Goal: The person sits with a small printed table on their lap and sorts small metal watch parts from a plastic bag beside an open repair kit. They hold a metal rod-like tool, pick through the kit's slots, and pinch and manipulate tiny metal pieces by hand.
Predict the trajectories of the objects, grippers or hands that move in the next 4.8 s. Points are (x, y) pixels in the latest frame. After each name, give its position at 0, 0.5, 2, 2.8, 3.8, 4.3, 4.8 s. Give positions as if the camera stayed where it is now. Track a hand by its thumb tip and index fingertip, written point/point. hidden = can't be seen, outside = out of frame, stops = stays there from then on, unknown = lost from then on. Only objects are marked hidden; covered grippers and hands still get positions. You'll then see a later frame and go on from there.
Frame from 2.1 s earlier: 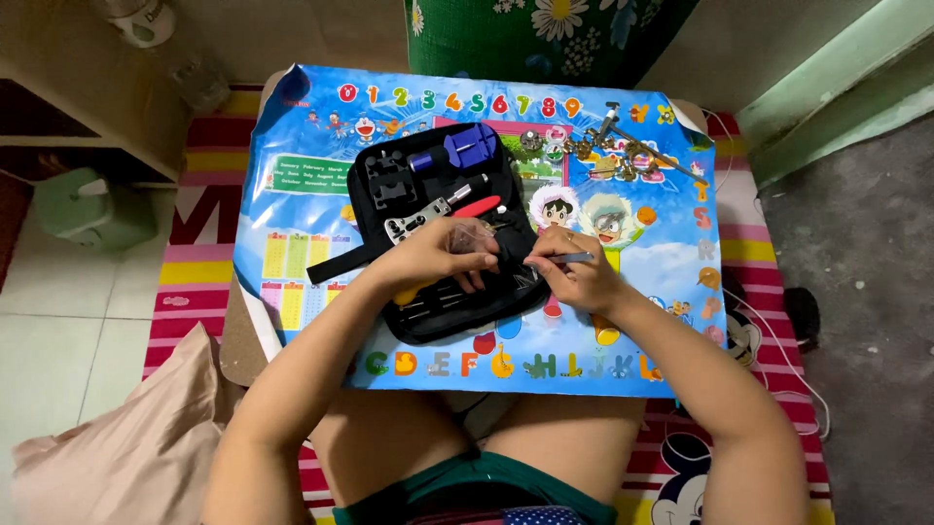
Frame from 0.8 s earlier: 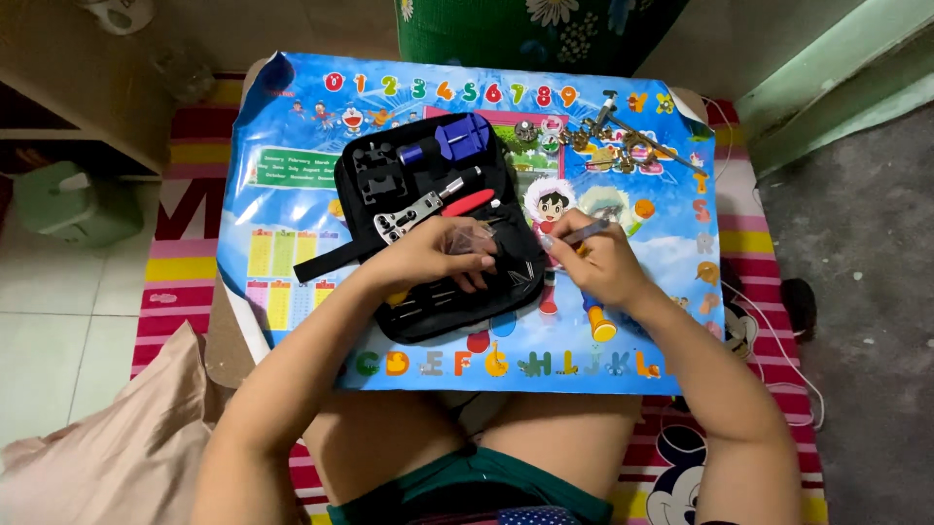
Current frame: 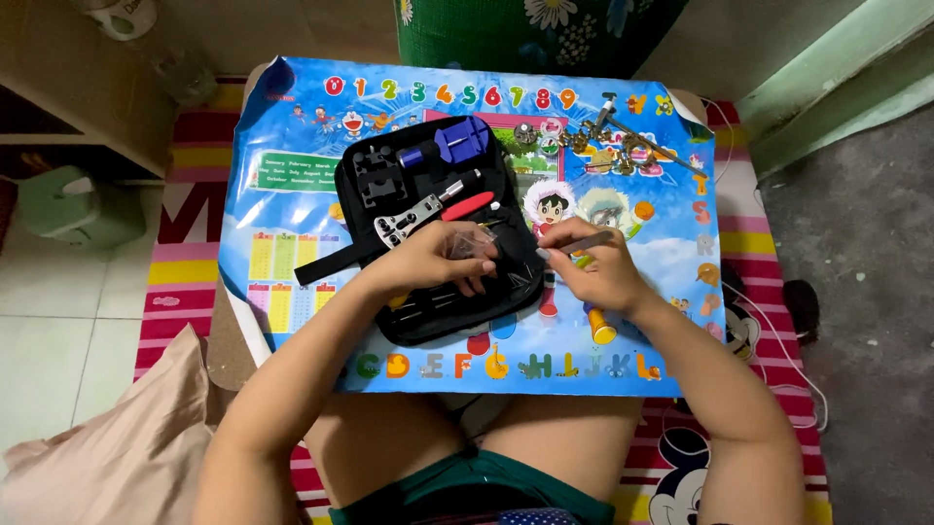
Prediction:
small clear plastic bag: (470, 246) (483, 262) (479, 258) (477, 253) (480, 255) (481, 255) (482, 263)
metal tweezers: (578, 245) (569, 261) (570, 245) (564, 243) (573, 250) (577, 246) (566, 247)

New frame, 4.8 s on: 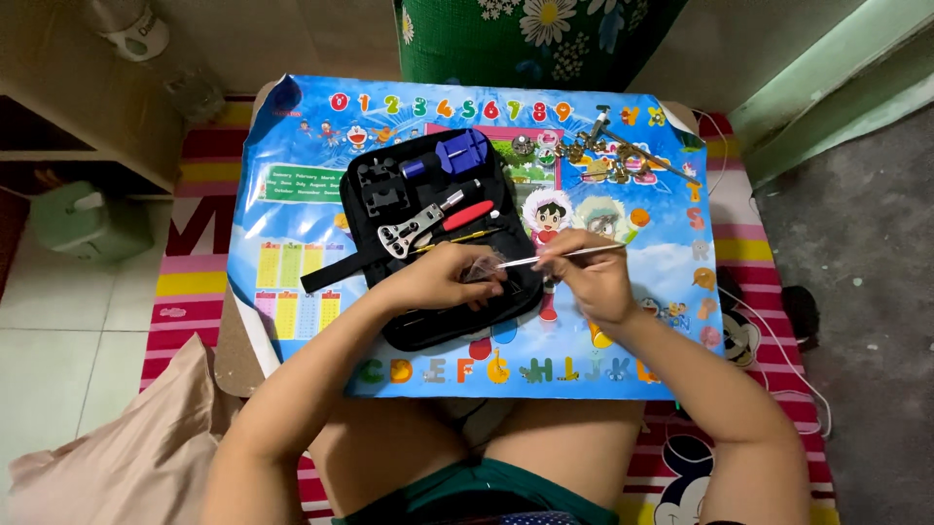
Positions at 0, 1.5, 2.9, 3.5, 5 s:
small clear plastic bag: (483, 270) (467, 252) (482, 267) stops
left hand: (493, 290)/(499, 285) (484, 278)/(496, 254) (493, 298)/(503, 279) stops

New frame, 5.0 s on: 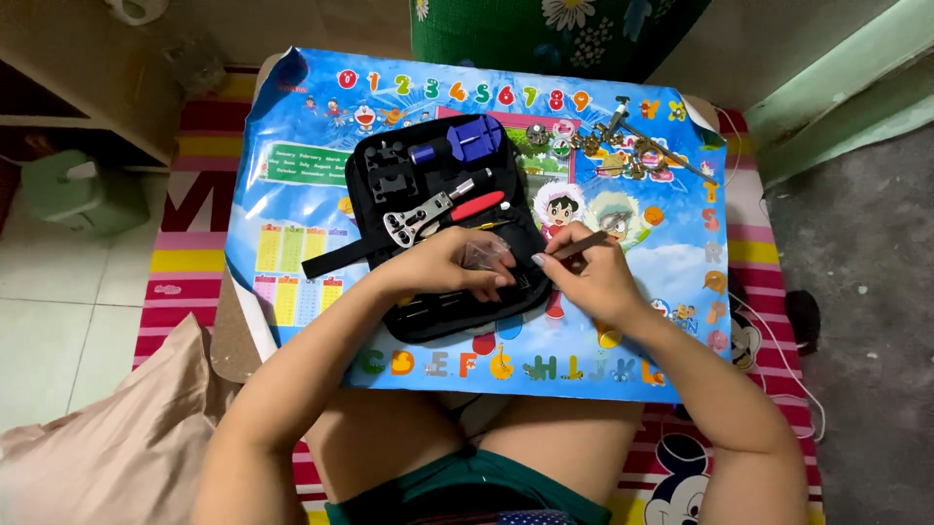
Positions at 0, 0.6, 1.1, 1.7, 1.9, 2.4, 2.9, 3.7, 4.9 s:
metal tweezers: (574, 248) (589, 259) (587, 250) (566, 265) (572, 262) (587, 255) (569, 257) (592, 261) (595, 262)
right hand: (541, 262)/(547, 255) (554, 264)/(553, 259) (555, 254)/(560, 244) (540, 274)/(539, 274) (543, 272)/(543, 276) (557, 259)/(562, 257) (538, 263)/(549, 261) (555, 254)/(571, 249) (561, 250)/(569, 252)

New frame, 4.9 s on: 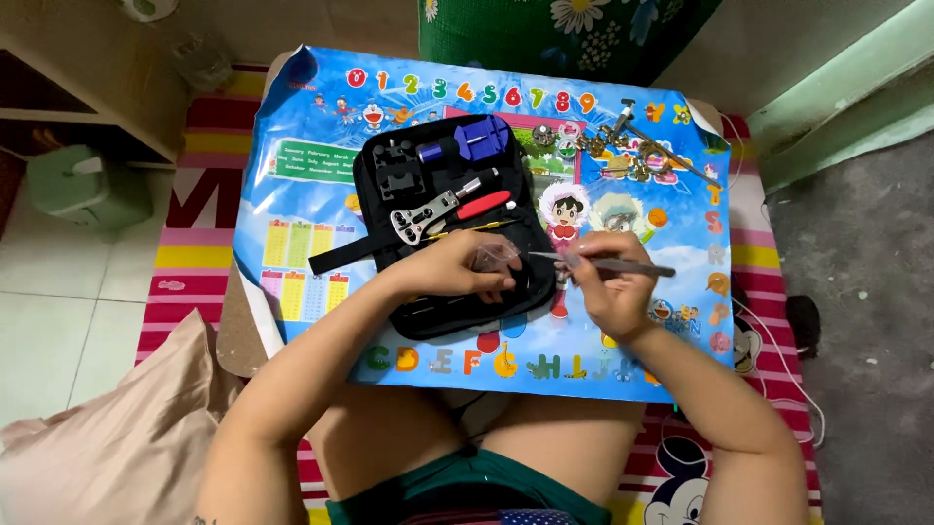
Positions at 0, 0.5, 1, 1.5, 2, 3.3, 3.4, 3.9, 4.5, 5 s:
small clear plastic bag: (495, 258) (495, 257) (490, 249) (495, 269) hidden (510, 269) (510, 269) (512, 280) hidden hidden
metal tweezers: (603, 264) (599, 252) (565, 259) (587, 277) (611, 255) (561, 308) (561, 308) (559, 318) (559, 311) (554, 310)
left hand: (506, 285)/(517, 272) (503, 284)/(514, 272) (502, 278)/(512, 263) (504, 294)/(514, 282) (496, 215)/(518, 243) (520, 284)/(520, 277) (521, 283)/(517, 278) (524, 289)/(519, 290) (520, 279)/(511, 275) (530, 281)/(512, 274)
right hand: (568, 251)/(577, 253) (558, 248)/(567, 249) (536, 269)/(547, 265) (550, 273)/(566, 273) (607, 232)/(576, 247) (544, 281)/(536, 291) (543, 283)/(536, 293) (541, 285)/(533, 294) (537, 282)/(532, 289) (531, 280)/(525, 283)

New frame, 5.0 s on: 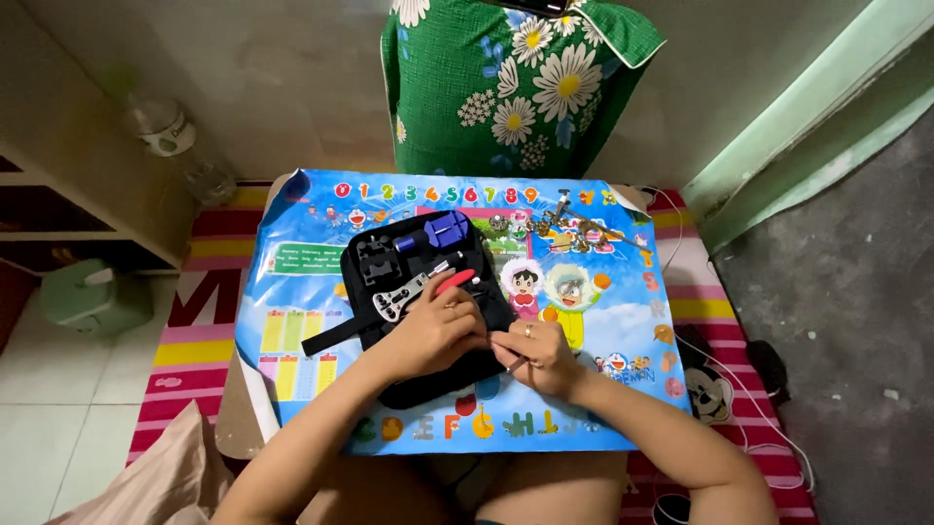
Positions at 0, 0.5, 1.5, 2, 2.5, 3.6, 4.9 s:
small clear plastic bag: hidden (447, 273) (338, 220) stops
open black watch repair kit case: (429, 303) (429, 303) (426, 294) (377, 277) stops
lap table with blue cartoon-printed cover: (458, 308) (458, 308) (458, 308) (458, 308) (467, 314) (474, 332) (464, 352)
left hand: (491, 338)/(475, 334) (432, 264)/(426, 271) (480, 373)/(490, 330) (281, 350)/(231, 365) outside outside (246, 448)/(231, 429)
right hand: (492, 338)/(487, 341) (501, 321)/(497, 306) (736, 440)/(712, 413) (708, 412)/(707, 411) (704, 412)/(687, 415) (714, 422)/(711, 409) (710, 428)/(713, 409)

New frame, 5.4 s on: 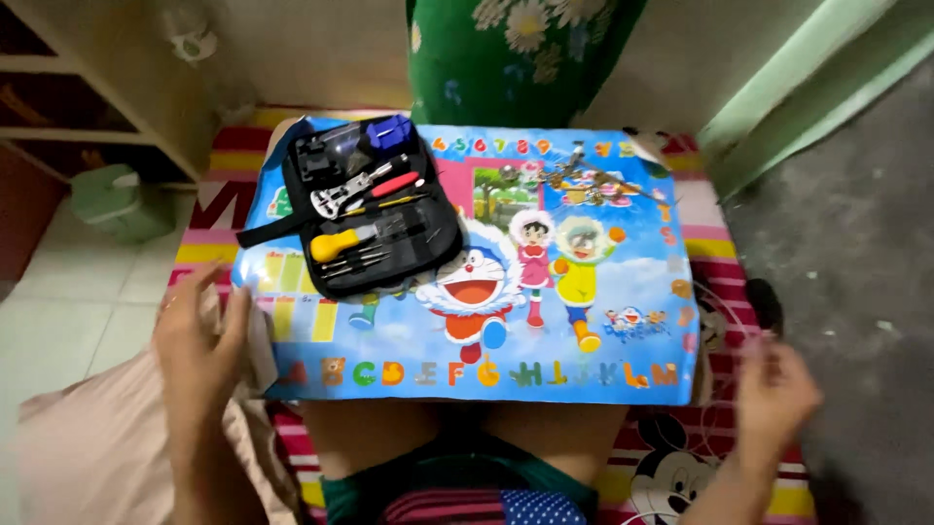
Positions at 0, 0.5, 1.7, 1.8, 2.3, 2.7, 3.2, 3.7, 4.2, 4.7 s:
small clear plastic bag: (343, 146) (343, 146) (413, 75) (399, 64) (397, 57) (402, 77) (417, 85) (342, 59) (398, 85) (398, 80)
left hand: (252, 295)/(229, 267) (494, 274)/(495, 265) (407, 83)/(407, 67) (391, 76)/(393, 57) (388, 69)/(390, 40) (391, 79)/(394, 56) (405, 86)/(409, 65) (332, 71)/(328, 46) (389, 88)/(392, 68) (393, 88)/(394, 65)
right hand: (750, 351)/(756, 343) (547, 238)/(531, 229) (479, 182)/(475, 168) (478, 187)/(477, 182) (480, 191)/(479, 187) (501, 197)/(492, 196) (546, 78)/(533, 57) outside outside outside

